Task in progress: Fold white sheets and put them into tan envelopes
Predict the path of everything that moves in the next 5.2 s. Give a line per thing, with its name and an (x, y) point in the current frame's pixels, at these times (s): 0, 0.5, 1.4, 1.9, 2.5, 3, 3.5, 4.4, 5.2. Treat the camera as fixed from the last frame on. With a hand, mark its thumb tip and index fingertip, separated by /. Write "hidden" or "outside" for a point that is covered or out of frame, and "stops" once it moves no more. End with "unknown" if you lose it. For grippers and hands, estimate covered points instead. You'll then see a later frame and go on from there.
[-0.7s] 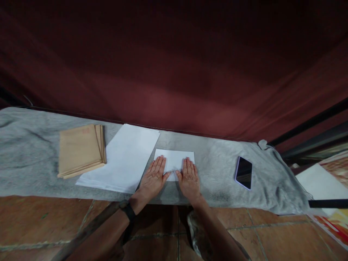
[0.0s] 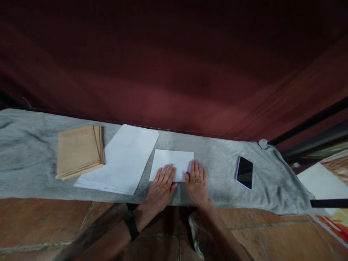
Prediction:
left hand: (174, 184)/(176, 170) (168, 183)/(170, 168) (168, 176)/(166, 162) (172, 171)/(174, 159) (168, 165)/(162, 153) (170, 163)/(167, 152) (168, 161)/(166, 151) (168, 162)/(164, 151) (168, 162)/(162, 151)
right hand: (185, 174)/(190, 162) (172, 184)/(178, 168) (184, 178)/(192, 165) (173, 163)/(177, 155) (182, 163)/(190, 154) (179, 161)/(185, 152) (175, 161)/(181, 153) (172, 165)/(175, 155) (180, 165)/(184, 156)

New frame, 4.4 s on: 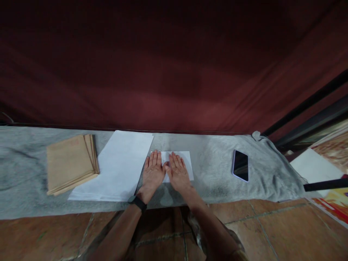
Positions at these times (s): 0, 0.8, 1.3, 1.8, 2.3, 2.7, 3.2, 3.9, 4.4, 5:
left hand: (164, 164)/(159, 153) (165, 164)/(157, 154) (165, 166)/(158, 156) (174, 174)/(173, 162) (169, 170)/(166, 159) (164, 171)/(167, 159) (165, 166)/(162, 156) (165, 164)/(158, 154) (168, 168)/(169, 156) (165, 166)/(160, 155)
right hand: (168, 167)/(170, 156) (176, 166)/(180, 156) (184, 165)/(187, 155) (184, 165)/(187, 155) (183, 164)/(186, 154) (166, 166)/(167, 157) (173, 163)/(175, 154) (182, 162)/(188, 153) (172, 165)/(175, 155) (175, 165)/(179, 155)

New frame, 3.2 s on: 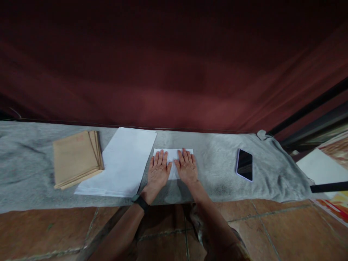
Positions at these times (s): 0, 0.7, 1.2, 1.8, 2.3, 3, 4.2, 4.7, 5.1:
left hand: (169, 163)/(165, 153) (168, 161)/(162, 151) (172, 165)/(172, 153) (168, 163)/(164, 152) (165, 163)/(158, 153) (159, 161)/(152, 152) (159, 166)/(156, 148) (160, 167)/(162, 155) (181, 174)/(179, 161)
right hand: (176, 161)/(179, 152) (185, 160)/(191, 151) (175, 163)/(178, 152) (178, 163)/(183, 152) (183, 161)/(189, 151) (183, 161)/(188, 152) (193, 162)/(192, 156) (197, 169)/(194, 161) (190, 161)/(191, 153)

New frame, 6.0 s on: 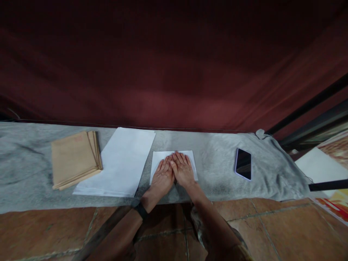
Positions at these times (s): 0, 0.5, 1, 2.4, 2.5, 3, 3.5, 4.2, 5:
left hand: (171, 172)/(173, 161) (169, 166)/(163, 155) (168, 165)/(161, 153) unknown
right hand: (173, 163)/(173, 155) (178, 162)/(182, 152) (183, 161)/(189, 152) (196, 163)/(196, 156) (191, 160)/(192, 154) (172, 166)/(174, 156) (181, 163)/(186, 153) stops

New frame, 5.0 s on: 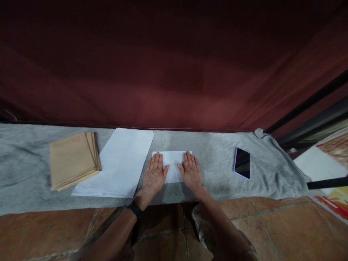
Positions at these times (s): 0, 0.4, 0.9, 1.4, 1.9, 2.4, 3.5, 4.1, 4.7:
left hand: (166, 167)/(161, 155) (167, 166)/(162, 155) (180, 185)/(181, 172) (187, 202)/(184, 179) (185, 214)/(186, 184) (179, 210)/(185, 187) (171, 189)/(177, 189) (174, 172)/(174, 162) (175, 166)/(175, 156)
right hand: (180, 165)/(185, 154) (185, 163)/(191, 154) (173, 169)/(173, 159) (178, 163)/(180, 154) (179, 163)/(181, 153) (186, 160)/(190, 151) (171, 167)/(171, 157) (171, 180)/(170, 167) (172, 188)/(168, 183)

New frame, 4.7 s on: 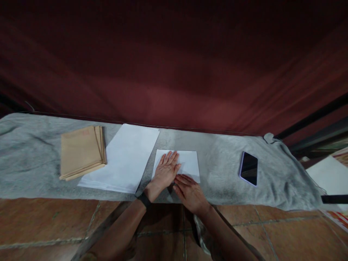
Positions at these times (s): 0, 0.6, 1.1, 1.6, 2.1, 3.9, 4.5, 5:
left hand: (178, 165)/(179, 156) (177, 167)/(179, 156) (173, 163)/(169, 152) (171, 164)/(167, 152) (177, 173)/(181, 159) (181, 182)/(181, 166) stops
right hand: (175, 187)/(171, 182) (179, 175)/(179, 164) (186, 166)/(191, 155) (191, 164)/(198, 154) (176, 166)/(178, 157) unknown

